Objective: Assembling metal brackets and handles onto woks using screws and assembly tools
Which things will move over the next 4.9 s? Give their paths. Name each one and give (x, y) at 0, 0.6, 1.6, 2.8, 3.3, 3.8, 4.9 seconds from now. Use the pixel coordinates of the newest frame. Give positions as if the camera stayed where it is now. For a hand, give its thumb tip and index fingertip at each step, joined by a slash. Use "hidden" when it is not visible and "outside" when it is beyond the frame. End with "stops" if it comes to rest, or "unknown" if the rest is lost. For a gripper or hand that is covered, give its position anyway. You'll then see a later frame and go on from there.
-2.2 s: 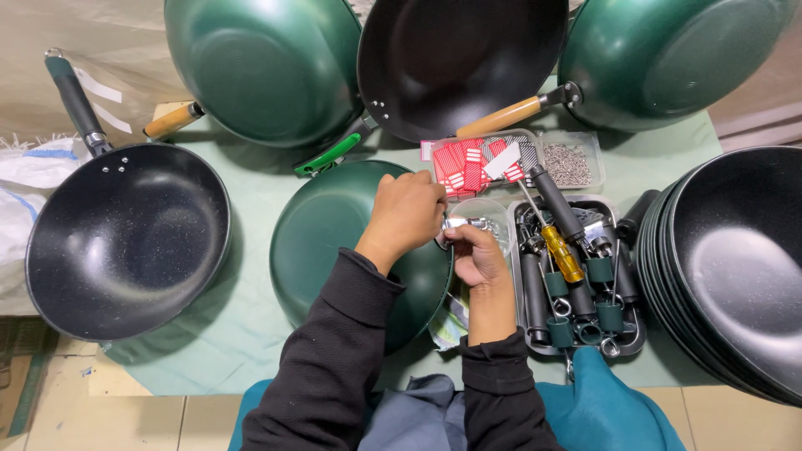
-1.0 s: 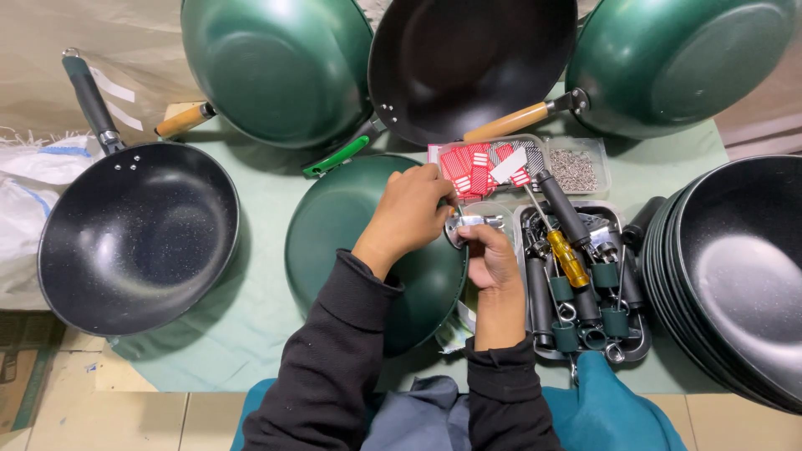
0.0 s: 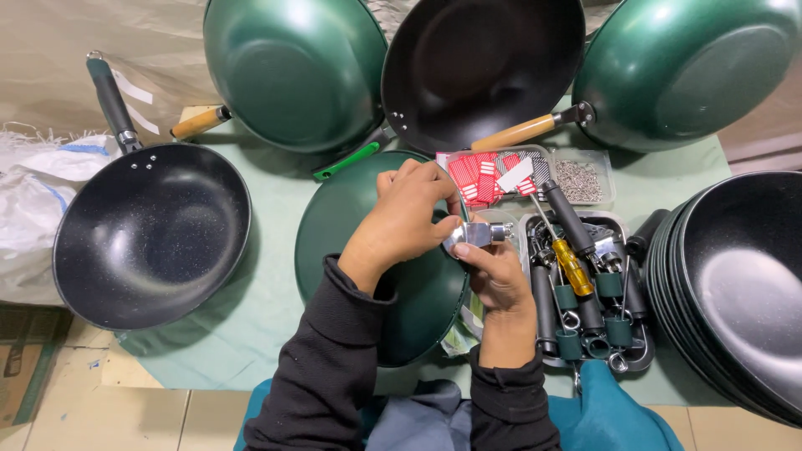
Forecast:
green wok with speckled black interior and no handle: (382, 258) (384, 257) (385, 255) (368, 253) (301, 262) (336, 258) (344, 261)
shiny metal handle bracket: (476, 234) (477, 229) (479, 228) (454, 210) (302, 224) (226, 281) (231, 305)
left hand: (455, 224)/(448, 218) (454, 213)/(452, 211) (460, 216)/(457, 210) (423, 198)/(418, 194) (271, 256)/(274, 228) (235, 293)/(260, 281) (254, 295)/(263, 298)
right hand: (454, 248)/(460, 226) (461, 244)/(462, 225) (462, 239)/(465, 217) (440, 232)/(441, 220) (294, 257)/(291, 238) (254, 301)/(250, 264) (491, 219)/(486, 217)

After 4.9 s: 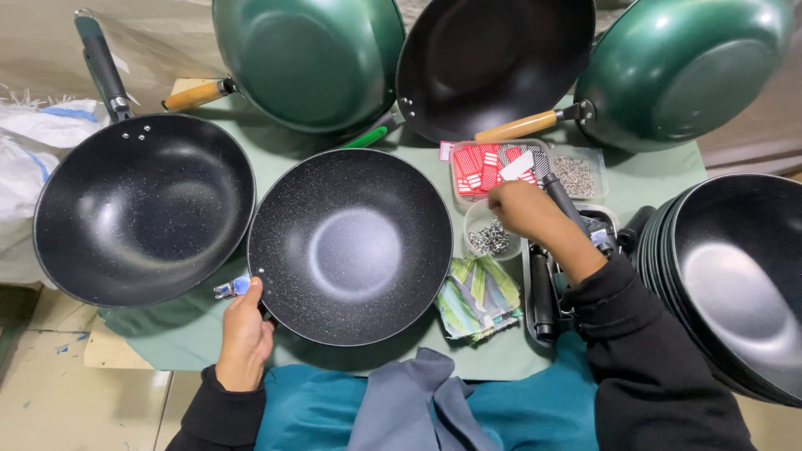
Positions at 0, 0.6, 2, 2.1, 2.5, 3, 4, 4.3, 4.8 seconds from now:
green wok with speckled black interior and no handle: (350, 247) (350, 246) (366, 237) stops
shiny metal handle bracket: (234, 287) (233, 287) (249, 273) (249, 273) (250, 273) (247, 276) (253, 273) stops
small silver screw: hidden hidden hidden hidden hidden (308, 271) (272, 258) (276, 259) hidden
left hand: (259, 277)/(266, 281) (258, 276)/(265, 283) (270, 281)/(270, 272) (270, 281)/(272, 273) (271, 279)/(274, 273) (274, 277)/(274, 272) (278, 276)/(278, 272) (276, 277)/(280, 272) (272, 282)/(263, 282)
right hand: (499, 210)/(493, 208) (495, 221)/(495, 223) (491, 229)/(489, 229) (489, 229)/(489, 228) (481, 213)/(480, 207) (309, 270)/(311, 268) (285, 269)/(289, 269) (282, 267)/(279, 265) (275, 270)/(271, 263)

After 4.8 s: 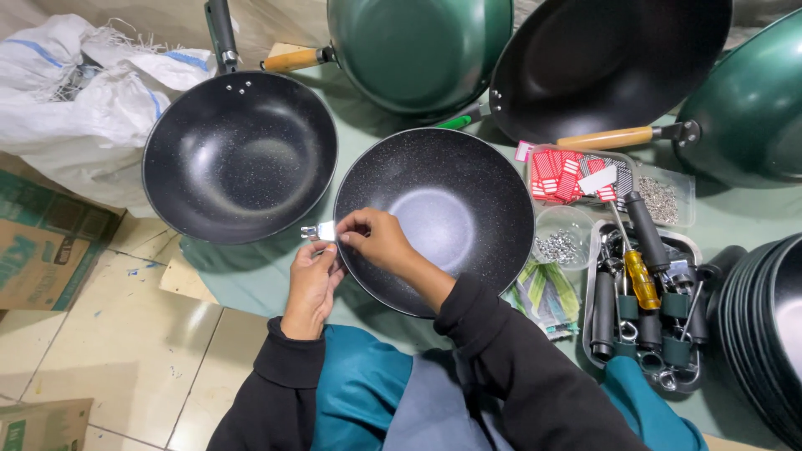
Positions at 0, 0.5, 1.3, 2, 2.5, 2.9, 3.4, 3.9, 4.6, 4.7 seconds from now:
right hand: (343, 235)/(340, 228) (340, 240)/(335, 235) (339, 256)/(350, 234) (353, 284)/(349, 234) stops

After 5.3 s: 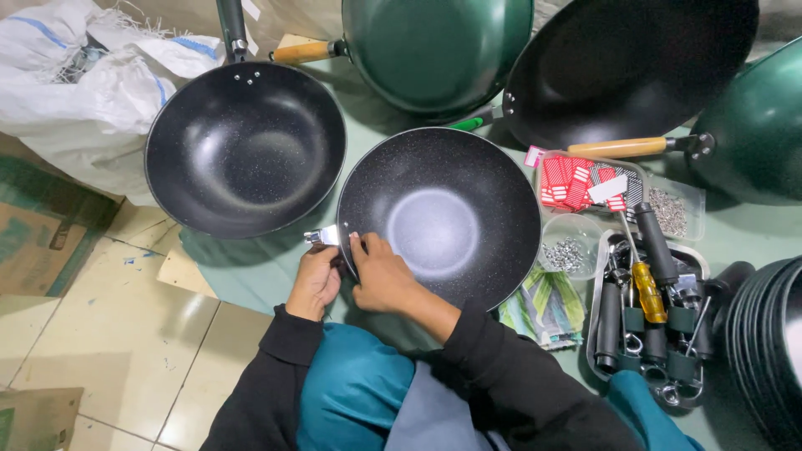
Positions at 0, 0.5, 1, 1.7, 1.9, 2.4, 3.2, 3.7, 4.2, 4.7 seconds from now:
green wok with speckled black interior and no handle: (439, 223) (429, 223) (444, 215) (474, 213) (472, 222) stops
shiny metal handle bracket: (325, 236) (314, 236) (453, 167) (581, 186) (585, 201) stops
left hand: (352, 247)/(345, 237) (347, 245)/(341, 232) (437, 178)/(438, 166) (557, 186)/(554, 180) (559, 194)/(558, 192) stops
right hand: (359, 290)/(355, 239) (362, 296)/(349, 237) (435, 257)/(432, 223) (572, 212)/(557, 190) (559, 204)/(550, 197) (555, 208)/(543, 200) stops

